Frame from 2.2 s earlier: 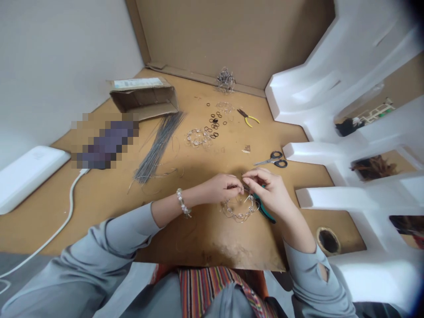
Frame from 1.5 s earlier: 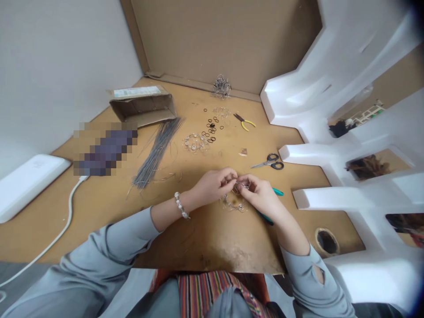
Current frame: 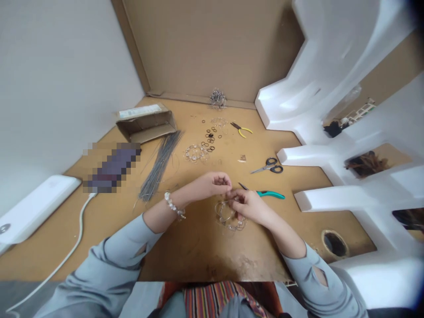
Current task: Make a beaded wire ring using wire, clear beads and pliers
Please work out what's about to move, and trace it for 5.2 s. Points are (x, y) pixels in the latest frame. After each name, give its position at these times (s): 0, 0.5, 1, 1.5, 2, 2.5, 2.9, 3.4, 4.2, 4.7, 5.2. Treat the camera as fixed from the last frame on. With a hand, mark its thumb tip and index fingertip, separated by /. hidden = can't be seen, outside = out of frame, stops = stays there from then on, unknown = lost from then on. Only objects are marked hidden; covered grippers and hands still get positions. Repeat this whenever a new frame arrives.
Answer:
left hand: (232, 191)/(230, 191) (234, 189)/(231, 189) (237, 193)/(233, 196) (238, 192)/(233, 194) (237, 186)/(235, 188) (232, 174)/(231, 177) (234, 179)/(233, 188) (227, 185)/(236, 182) (236, 191)/(234, 192) (235, 187)/(231, 192) (240, 189)/(238, 195)
right hand: (232, 204)/(227, 203) (237, 196)/(234, 199) (235, 202)/(233, 205) (237, 200)/(235, 204) (240, 189)/(236, 196) (244, 187)/(240, 187) (238, 190)/(233, 188) (247, 181)/(242, 185) (242, 184)/(238, 188) (242, 184)/(238, 189) (241, 193)/(235, 180)

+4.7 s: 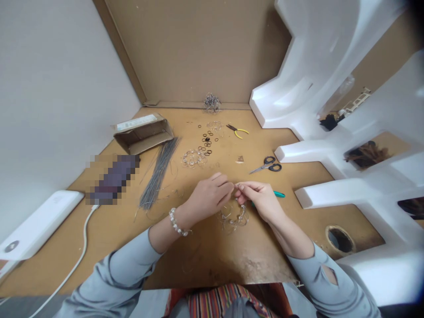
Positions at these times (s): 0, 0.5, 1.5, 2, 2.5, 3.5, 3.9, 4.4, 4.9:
wire ring with clear beads: (234, 212) (234, 214) (233, 214) (234, 214) (232, 215) (227, 219) (226, 220) (221, 213) (231, 209)
left hand: (231, 190)/(228, 194) (236, 191)/(235, 196) (233, 194)/(233, 200) (225, 203)/(222, 202) (223, 200)/(223, 202) (223, 200)/(227, 195) (228, 201)/(229, 201) (221, 193)/(221, 194) (221, 196)/(224, 195)
right hand: (238, 186)/(234, 191) (237, 195)/(231, 182) (235, 198)/(232, 189) (239, 191)/(239, 192) (238, 200)/(237, 204) (237, 201)/(236, 203) (236, 196)/(234, 194) (231, 216)/(224, 190) (239, 200)/(231, 187)

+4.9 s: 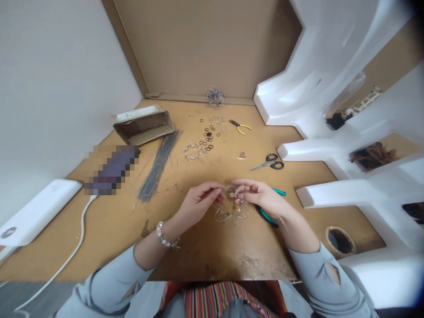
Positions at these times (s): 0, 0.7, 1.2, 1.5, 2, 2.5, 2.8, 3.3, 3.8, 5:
left hand: (220, 191)/(224, 191) (221, 194)/(226, 195) (221, 195)/(227, 196) (223, 197)/(228, 197) (222, 198)/(228, 198) (222, 196)/(227, 196) (224, 197)/(228, 197) (225, 198)/(232, 197) (222, 195)/(230, 195) (222, 194)/(226, 195)
right hand: (239, 197)/(231, 183) (242, 196)/(233, 183) (245, 201)/(234, 183) (239, 201)/(232, 184) (236, 199)/(231, 184) (240, 195)/(236, 185) (244, 197)/(238, 195) (239, 193)/(229, 187) (239, 200)/(230, 185) (241, 198)/(231, 189)

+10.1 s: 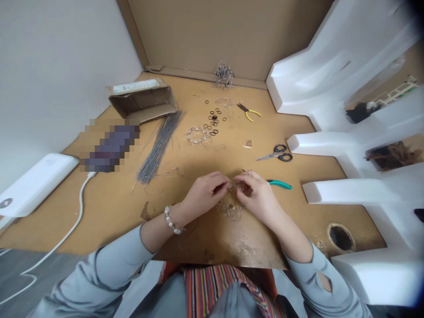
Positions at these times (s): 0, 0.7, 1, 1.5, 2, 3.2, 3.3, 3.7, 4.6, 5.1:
wire ring with clear beads: (231, 201) (231, 203) (231, 204) (229, 208) (230, 210) (228, 211) (228, 209) (227, 207) stops
teal-handled pliers: (267, 189) (263, 186) (265, 191) (286, 201) (282, 201) (280, 199) (278, 199) (270, 202) (276, 194) (275, 193)
left hand: (226, 185)/(231, 188) (228, 184)/(229, 190) (226, 184)/(226, 191) (230, 189)/(232, 196) (231, 194)/(234, 197) (232, 195)/(232, 199) (231, 193)/(231, 198) (227, 183)/(227, 190) stops
right hand: (240, 188)/(233, 183) (264, 204)/(265, 177) (269, 199)/(266, 183) (293, 210)/(286, 219) (291, 207)/(289, 220) (287, 209)/(289, 220) (284, 209)/(288, 218) (270, 212)/(278, 220) (268, 199)/(273, 188) (241, 199)/(239, 196)

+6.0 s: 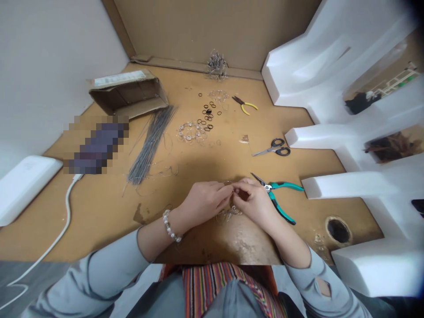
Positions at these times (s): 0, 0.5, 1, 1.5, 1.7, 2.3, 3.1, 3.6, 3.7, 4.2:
wire ring with clear beads: (229, 203) (228, 203) (228, 202) (228, 203) (228, 204) (226, 203) (213, 204) (211, 208) (211, 208) (218, 205)
left hand: (228, 194)/(228, 195) (226, 193)/(231, 191) (224, 192)/(227, 193) (227, 192)/(228, 194) (227, 194)/(224, 200) (225, 187)/(227, 190) (222, 182)/(223, 186) (218, 180)/(220, 183) (218, 180)/(219, 183) (222, 185)/(225, 186)
right hand: (237, 194)/(227, 189) (236, 193)/(229, 189) (232, 196)/(228, 192) (235, 189)/(228, 189) (235, 191)/(229, 193) (235, 195)/(227, 191) (263, 204)/(267, 180) (221, 207)/(223, 206) (222, 204)/(223, 205) (231, 193)/(226, 195)

